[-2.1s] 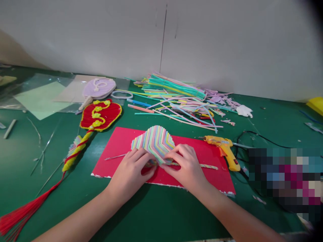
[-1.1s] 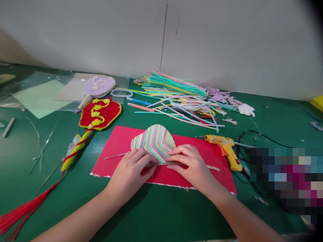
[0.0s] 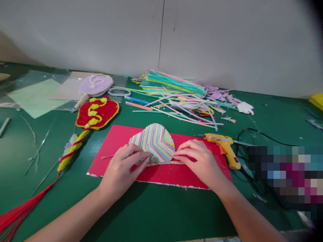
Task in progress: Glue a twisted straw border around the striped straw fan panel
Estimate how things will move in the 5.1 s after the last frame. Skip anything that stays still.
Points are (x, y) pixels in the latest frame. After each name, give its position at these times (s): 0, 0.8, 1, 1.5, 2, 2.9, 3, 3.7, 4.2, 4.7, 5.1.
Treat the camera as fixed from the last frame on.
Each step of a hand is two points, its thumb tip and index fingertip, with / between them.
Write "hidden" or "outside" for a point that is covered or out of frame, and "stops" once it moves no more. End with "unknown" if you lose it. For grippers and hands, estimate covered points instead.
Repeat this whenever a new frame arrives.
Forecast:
twisted pastel straw strip: (167, 163) (169, 162) (169, 161) (169, 163) (167, 163) (157, 162) stops
left hand: (146, 157)/(151, 156) (169, 157)/(171, 155) (169, 158)/(170, 155) (165, 144)/(170, 146) (156, 152)/(159, 150) (150, 158)/(154, 158) (152, 157)/(155, 156) (155, 158)/(155, 157) stops
right hand: (176, 155)/(174, 156) (173, 162)/(176, 162) (172, 161)/(175, 161) (173, 164)/(175, 161) (172, 158)/(172, 157) (163, 165)/(156, 162) (163, 165)/(156, 162) (161, 163)/(158, 167) stops

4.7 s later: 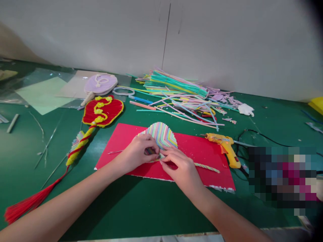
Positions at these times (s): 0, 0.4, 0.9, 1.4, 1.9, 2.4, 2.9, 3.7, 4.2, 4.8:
striped pastel fan panel: (158, 138) (158, 138) (157, 142) (158, 140) (158, 142) (166, 146) (165, 145) (166, 146) (167, 140) (170, 130)
twisted pastel straw strip: (160, 159) (161, 159) (166, 160) (174, 160) (175, 163) (176, 170) (174, 181) (175, 182) (181, 178) (198, 160)
yellow hot glue gun: (225, 145) (225, 145) (225, 145) (225, 145) (225, 145) (225, 145) (225, 145) (231, 140) (202, 137) (205, 127)
left hand: (159, 155)/(159, 155) (159, 155)/(158, 155) (154, 148)/(155, 149) (165, 151)/(164, 150) (149, 132)/(150, 128) (165, 131)/(169, 128) (147, 131)/(153, 128) (159, 165)/(168, 153) (155, 159)/(169, 158) (168, 141)/(179, 135)
right hand: (164, 161)/(162, 165) (164, 161)/(162, 166) (173, 158)/(169, 160) (193, 163)/(191, 161) (194, 166)/(194, 166) (188, 170)/(187, 170) (231, 146)/(232, 145) (232, 147)/(235, 146) (197, 147)/(200, 147) (200, 130)/(193, 127)

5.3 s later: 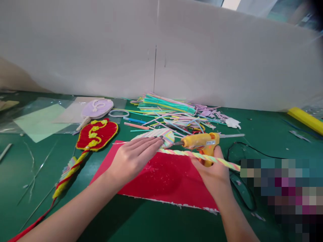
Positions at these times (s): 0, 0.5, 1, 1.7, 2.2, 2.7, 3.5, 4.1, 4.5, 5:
striped pastel fan panel: (156, 137) (156, 145) stops
twisted pastel straw strip: (189, 154) (187, 165) (188, 165) (186, 164) (186, 155) stops
yellow hot glue gun: (204, 143) (195, 140) (188, 138) (196, 139) (194, 143) (193, 142) (194, 143) (196, 143) (198, 142) (199, 142)
left hand: (154, 152)/(166, 145) (161, 156)/(165, 152) (160, 158)/(166, 151) (160, 155)/(163, 148) (158, 152)/(161, 144) stops

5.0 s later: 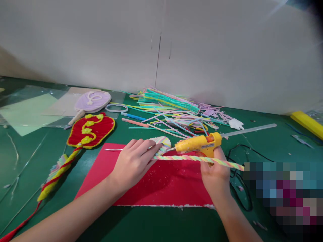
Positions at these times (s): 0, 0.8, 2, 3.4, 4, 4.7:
striped pastel fan panel: (156, 145) (156, 145) (156, 145) (165, 167) stops
twisted pastel straw strip: (190, 157) (191, 156) (190, 160) (176, 185) stops
yellow hot glue gun: (203, 144) (203, 143) (208, 141) (193, 162) (183, 163) (213, 147)
left hand: (157, 154)/(161, 144) (156, 154)/(161, 144) (158, 156)/(162, 148) (234, 137)/(221, 147) (217, 134)/(206, 144) (147, 141)/(149, 142)
right hand: (201, 155)/(206, 141) (188, 154)/(200, 144) (195, 150)/(204, 144) (193, 166)/(193, 159) (183, 166)/(185, 160) (216, 148)/(212, 158)

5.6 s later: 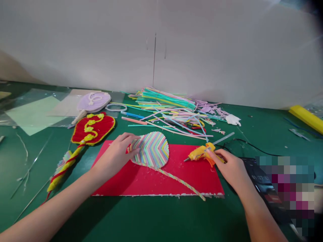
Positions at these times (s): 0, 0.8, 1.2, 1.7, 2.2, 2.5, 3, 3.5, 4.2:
twisted pastel straw strip: (172, 176) (171, 175) (171, 177) (172, 177) (168, 174) (168, 173) (160, 170) (159, 170) (171, 175)
crumpled white tissue: (233, 120) (230, 118) (235, 119) (219, 119) (158, 158) (155, 166) (166, 184) (161, 183) (156, 185)
left hand: (142, 147)/(142, 142) (139, 144)/(142, 138) (139, 144)/(143, 139) (147, 152)/(154, 152) (151, 155)/(156, 152) (151, 153)/(156, 152) (151, 153)/(157, 152) (151, 154)/(157, 152) (150, 151)/(157, 152)
right hand: (209, 153)/(212, 158) (228, 120)/(230, 119) (236, 119)/(235, 119) (219, 117)/(224, 115) (164, 157)/(157, 157) (161, 164)/(154, 169) (167, 176)/(163, 172) (164, 176)/(159, 175) (164, 193)/(154, 183)

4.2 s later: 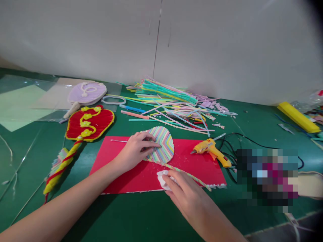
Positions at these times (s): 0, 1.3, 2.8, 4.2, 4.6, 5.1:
twisted pastel straw strip: (176, 169) (162, 163) (169, 166) (170, 167) (163, 164) (159, 162)
crumpled white tissue: (164, 179) (173, 167) (174, 159) (184, 172) (175, 177) (174, 169)
left hand: (154, 146)/(161, 147) (154, 146)/(161, 148) (153, 145)/(159, 145) (150, 143)/(157, 143) (148, 140)/(154, 138) (174, 169)/(171, 170)
right hand: (172, 188)/(161, 178) (172, 163)/(166, 169) (176, 154)/(171, 151) (185, 168)/(184, 161) (178, 170)/(181, 166) (179, 160)/(180, 162)

